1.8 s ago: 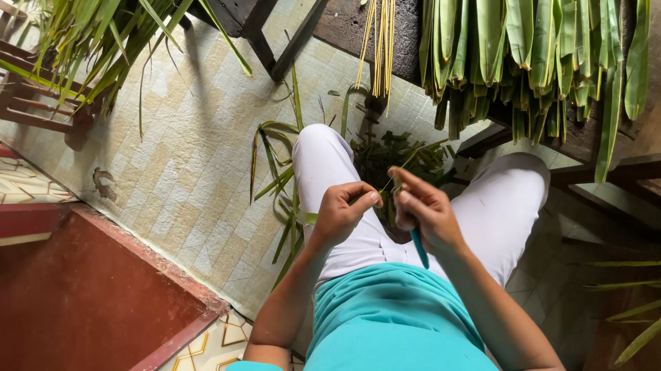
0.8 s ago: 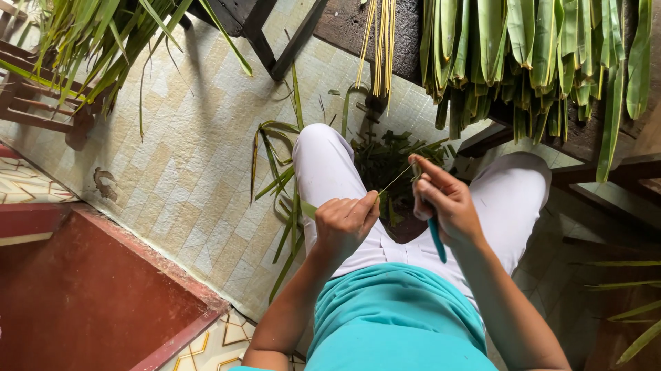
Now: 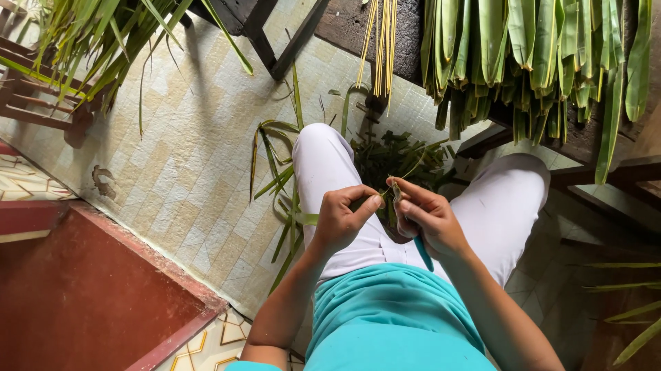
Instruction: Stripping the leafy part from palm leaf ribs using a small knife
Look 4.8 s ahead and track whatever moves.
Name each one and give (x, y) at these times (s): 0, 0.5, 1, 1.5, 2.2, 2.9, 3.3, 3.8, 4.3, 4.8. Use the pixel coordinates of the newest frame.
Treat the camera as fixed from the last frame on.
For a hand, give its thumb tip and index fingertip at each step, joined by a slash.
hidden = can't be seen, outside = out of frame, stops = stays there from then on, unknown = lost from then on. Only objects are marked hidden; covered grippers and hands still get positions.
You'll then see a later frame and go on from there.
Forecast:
small knife with teal handle: (413, 229) (431, 219) (437, 214) (414, 228) (412, 229) (451, 196) (405, 233) (442, 201) (405, 237) (401, 237)
left hand: (377, 196)/(382, 204) (369, 197)/(372, 199) (377, 196)/(374, 199) (382, 199)/(380, 190) (380, 189)/(385, 195) (358, 204)/(360, 209) (378, 192)/(379, 198) (367, 208)/(368, 214) (378, 187)/(380, 180) (381, 188)/(383, 182)
right hand: (404, 203)/(397, 175) (423, 189)/(420, 155) (434, 180)/(432, 150) (406, 197)/(400, 169) (405, 202)/(400, 176) (456, 158)/(455, 132) (396, 207)/(390, 182) (443, 162)/(440, 136) (391, 212)/(387, 176) (391, 204)/(386, 170)

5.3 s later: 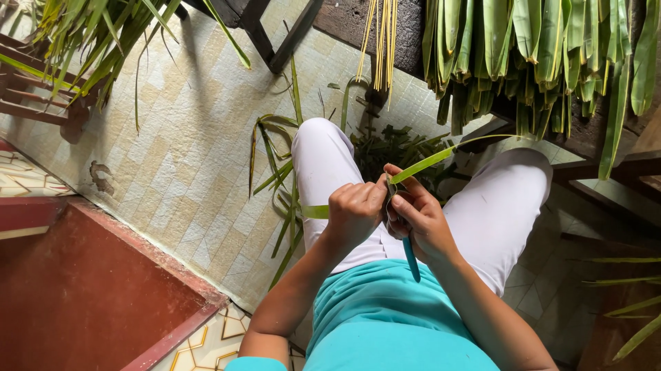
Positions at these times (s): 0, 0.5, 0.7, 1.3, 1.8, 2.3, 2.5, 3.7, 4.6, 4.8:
small knife with teal handle: (404, 232) (407, 227) (410, 219) (417, 218) (432, 201) (408, 223) (425, 211) (441, 201) (439, 198) (406, 218)
green palm leaf with thin rib: (395, 179) (394, 178) (394, 184) (390, 172) (389, 182) (385, 177) (386, 183) (384, 189) (381, 179) (380, 171)
left hand: (383, 184)/(389, 172) (385, 181)/(386, 172) (389, 186)/(388, 178) (386, 175)/(386, 171) (383, 188)/(382, 185) (384, 179)/(383, 180) (381, 187)/(384, 188) (378, 195)/(379, 194) (373, 184)/(375, 182) (374, 178)/(376, 171)
right hand: (395, 198)/(389, 167) (398, 194)/(391, 168) (406, 183)/(401, 159) (405, 183)/(401, 154) (427, 162)/(422, 138) (398, 194)/(392, 167) (415, 176)/(410, 150) (441, 163)/(435, 136) (436, 162)/(432, 128) (395, 189)/(387, 156)

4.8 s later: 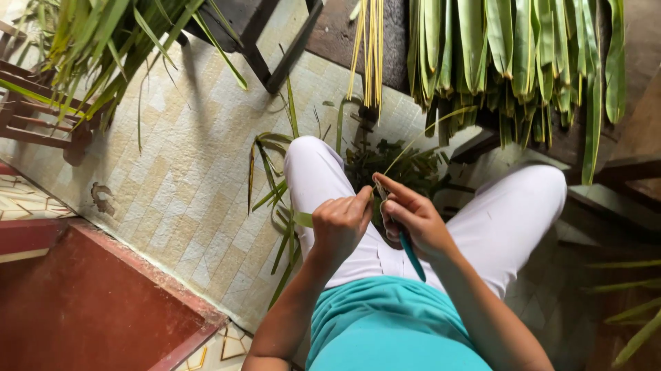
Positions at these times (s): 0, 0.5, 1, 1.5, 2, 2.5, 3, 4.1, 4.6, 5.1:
small knife with teal handle: (401, 233) (420, 213) (399, 238) (410, 229) (420, 215) (435, 201) (418, 220) (401, 236) (429, 204) (408, 235)
green palm leaf with thin rib: (374, 188) (372, 200) (371, 194) (362, 199) (370, 189) (365, 204) (365, 199) (381, 180) stops
left hand: (369, 194)/(371, 187) (367, 207)/(367, 201) (366, 198)/(369, 200) (356, 207)/(356, 207) (364, 205)/(365, 207) (355, 221)/(359, 224) (352, 212)/(358, 225) (376, 193)/(380, 206) (367, 209)/(372, 222) (374, 202)/(378, 214)
right hand: (389, 205)/(381, 173) (413, 176)/(407, 150) (390, 203)/(379, 179) (399, 193)/(390, 163) (413, 174)/(402, 148) (432, 159)/(425, 130) (411, 183)/(401, 157) (395, 208)/(389, 184) (429, 162)/(422, 139) (405, 201)/(402, 178)

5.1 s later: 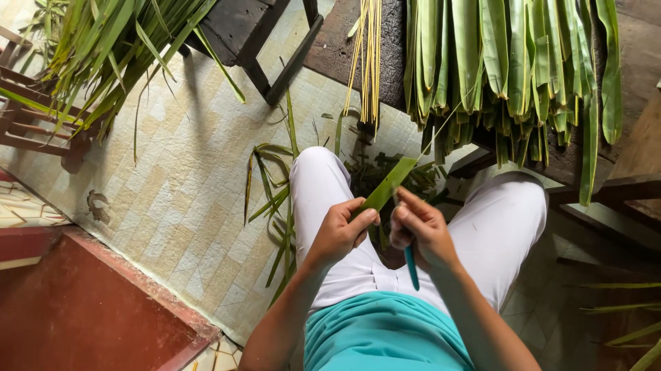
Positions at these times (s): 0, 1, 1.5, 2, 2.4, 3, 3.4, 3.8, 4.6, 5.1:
small knife with teal handle: (406, 244) (416, 231) (416, 234) (396, 253) (400, 252) (401, 255) (403, 246) (408, 248) (419, 234) (442, 211)
green palm leaf with thin rib: (382, 193) (379, 201) (381, 202) (381, 200) (388, 201) (390, 200) (396, 201) (398, 197) (393, 199) (385, 205)
left hand: (371, 211)/(375, 223) (372, 217)/(374, 233) (376, 218)/(378, 231) (375, 204)/(377, 197) (381, 201)/(380, 198) (384, 198)/(380, 199) (383, 202)/(383, 199) (383, 200)/(385, 194) (383, 206)/(383, 200) (379, 212)/(379, 208)
right hand: (403, 210)/(400, 187) (414, 195)/(409, 174) (413, 198)/(408, 175) (383, 228)/(384, 189) (390, 219)/(387, 186) (391, 223)/(389, 185) (392, 214)/(391, 178) (398, 216)/(391, 188) (412, 199)/(406, 174) (441, 169)/(439, 144)

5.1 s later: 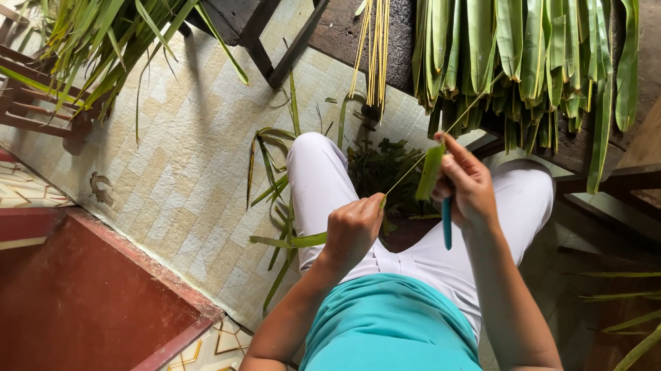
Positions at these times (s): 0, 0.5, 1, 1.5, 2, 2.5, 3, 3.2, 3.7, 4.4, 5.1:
small knife with teal handle: (445, 199) (411, 228) (420, 225) (436, 207) (422, 226) (403, 241) (411, 240) (426, 224) (411, 230) (438, 213) (422, 238)
left hand: (381, 200)/(382, 196) (382, 193)/(383, 183) (379, 196)/(380, 185) (377, 208)/(381, 195) (381, 208)/(385, 211) (378, 199)/(383, 213) (384, 202)/(388, 214) (382, 210)/(387, 220) (383, 197)/(387, 205) (383, 210)/(389, 219) (383, 205)/(389, 206)
right hand: (445, 157)/(443, 131) (399, 196)/(393, 172) (406, 192)/(399, 166) (429, 168)/(423, 142) (413, 191)/(407, 166) (394, 213)/(387, 187) (400, 210)/(392, 184) (417, 189)/(410, 163) (402, 206)/(397, 176) (433, 177)/(424, 150) (412, 203)/(403, 175)

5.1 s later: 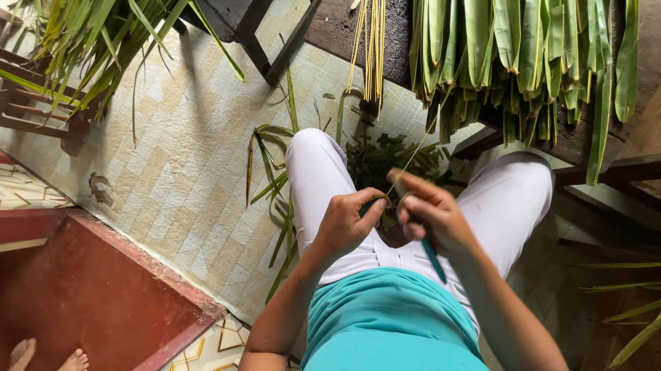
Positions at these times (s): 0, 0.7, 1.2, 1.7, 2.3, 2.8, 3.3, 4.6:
small knife with teal handle: (420, 234) (411, 230) (404, 239) (409, 238) (405, 240) (408, 242) (414, 236) (410, 236)
green palm leaf with thin rib: (386, 195) (387, 176) (384, 175) (385, 173) (392, 168) (393, 169) (395, 170) (397, 182)
left hand: (381, 201)/(387, 202) (375, 194)/(381, 208) (372, 194)/(378, 205) (372, 194)/(379, 204) (376, 196)/(383, 204) (379, 198)/(384, 204) (383, 194)/(391, 203) (385, 191)/(389, 182)
right hand: (410, 198)/(401, 171) (405, 203)/(400, 174) (395, 212)/(388, 184) (398, 209)/(393, 180) (397, 214)/(390, 185) (398, 215)/(391, 186) (406, 208)/(399, 178) (403, 204)/(397, 174)

